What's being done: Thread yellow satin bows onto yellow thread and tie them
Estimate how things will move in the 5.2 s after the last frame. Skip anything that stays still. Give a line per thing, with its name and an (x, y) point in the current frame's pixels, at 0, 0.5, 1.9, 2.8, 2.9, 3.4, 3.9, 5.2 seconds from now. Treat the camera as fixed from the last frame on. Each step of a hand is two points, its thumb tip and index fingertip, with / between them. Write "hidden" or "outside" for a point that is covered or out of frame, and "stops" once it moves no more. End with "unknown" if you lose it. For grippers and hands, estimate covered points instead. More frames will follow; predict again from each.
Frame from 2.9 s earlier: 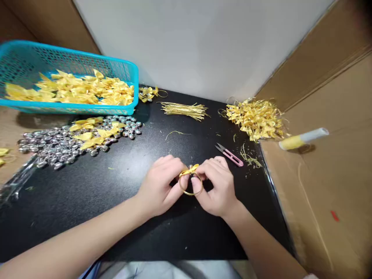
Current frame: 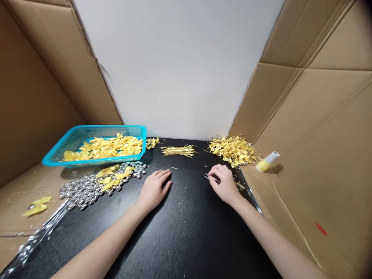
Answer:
short piece of yellow thread: (175, 168) (181, 185) (200, 196) (225, 205) (230, 210) (239, 208) (294, 193) (304, 213)
left hand: (170, 181)/(172, 175) (170, 187)/(175, 180) (196, 190)/(197, 190) (221, 204)/(216, 208) (226, 207)/(221, 211) (231, 205)/(225, 204) (195, 196)/(192, 197) (192, 208)/(191, 206)
right hand: (211, 176)/(208, 178) (185, 187)/(183, 178) (197, 191)/(204, 194) (246, 209)/(242, 199) (232, 213)/(230, 209) (247, 199)/(242, 199) (305, 202)/(305, 205) (319, 229)/(311, 224)

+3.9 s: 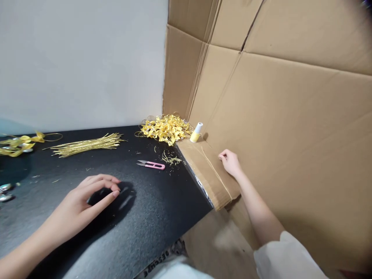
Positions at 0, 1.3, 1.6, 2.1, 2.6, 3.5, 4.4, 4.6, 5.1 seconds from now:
red needle threader: (221, 158) (221, 158) (224, 168) hidden hidden (141, 159) (95, 189) (102, 189) (110, 190)
short piece of yellow thread: (214, 153) (220, 165) stops
left hand: (119, 194)/(117, 196) (118, 209)/(120, 206) (119, 209)/(122, 207) (125, 208)/(126, 207) (125, 210)/(125, 212) (131, 204)/(135, 206) (86, 200)/(86, 206) (90, 203)/(90, 209) (89, 204)/(91, 209)
right hand: (221, 156)/(221, 158) (229, 170)/(226, 169) (233, 172)/(230, 169) (237, 175)/(233, 178) (205, 157)/(203, 158) (191, 155)/(191, 156) (103, 192)/(103, 190) (106, 192)/(111, 190) (106, 193)/(109, 191)

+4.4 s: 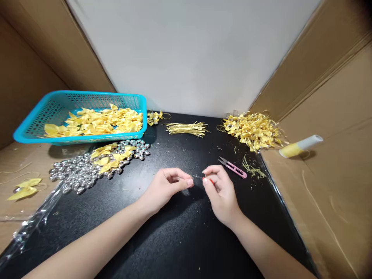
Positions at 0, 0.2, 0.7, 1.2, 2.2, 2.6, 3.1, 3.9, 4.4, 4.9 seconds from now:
left hand: (195, 182)/(189, 184) (198, 187)/(193, 188) (198, 188)/(194, 189) stops
right hand: (204, 179)/(203, 177) (208, 182)/(212, 182) (208, 183)/(212, 184) stops

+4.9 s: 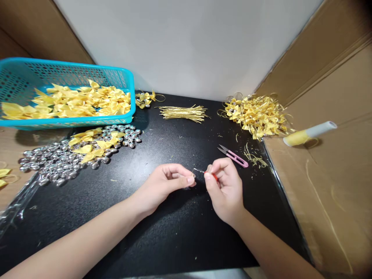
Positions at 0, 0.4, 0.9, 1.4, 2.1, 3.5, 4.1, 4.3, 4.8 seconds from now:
red needle threader: (214, 177) (214, 177) (198, 170) (196, 166) (194, 169) stops
cone spool of yellow thread: (309, 134) (309, 134) (309, 134) (309, 134) (328, 127) (204, 86) (171, 6) hidden hidden
left hand: (197, 181)/(193, 182) (197, 181)/(193, 182) (193, 178)/(191, 183) (183, 168)/(181, 170) (185, 168)/(184, 167) (202, 112)/(199, 88) unknown
right hand: (206, 175)/(212, 178) (205, 174)/(211, 177) (194, 172)/(195, 172) (192, 163)/(192, 165) (322, 119)/(327, 120) (269, 48)/(251, 77) unknown

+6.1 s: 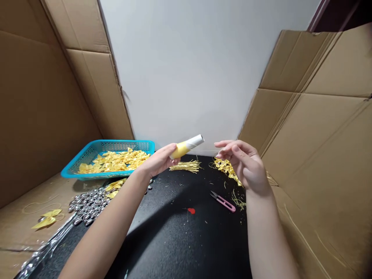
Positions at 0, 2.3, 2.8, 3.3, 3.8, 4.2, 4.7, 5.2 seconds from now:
cone spool of yellow thread: (187, 146) (131, 138) (113, 129) (118, 123) (178, 149) (186, 164) (158, 134) (162, 143)
left hand: (178, 144)/(181, 148) (111, 130)/(114, 138) (90, 132)/(100, 137) (119, 129)/(123, 128) (170, 138)/(175, 146) (180, 145)/(176, 151) (150, 131)/(155, 137) (158, 136)/(159, 143)

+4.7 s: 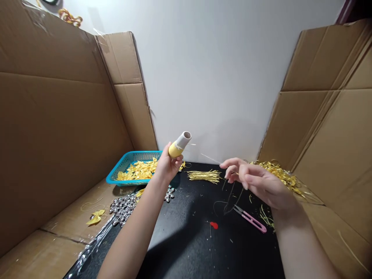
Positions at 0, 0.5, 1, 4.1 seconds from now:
cone spool of yellow thread: (180, 144) (183, 153) (192, 162) (149, 136)
left hand: (173, 142)/(177, 147) (179, 147)/(181, 153) (184, 151)/(180, 156) (121, 142)/(142, 139)
right hand: (244, 177)/(249, 193) (266, 153)/(267, 165) (285, 148)/(287, 158) (247, 195)/(248, 192)

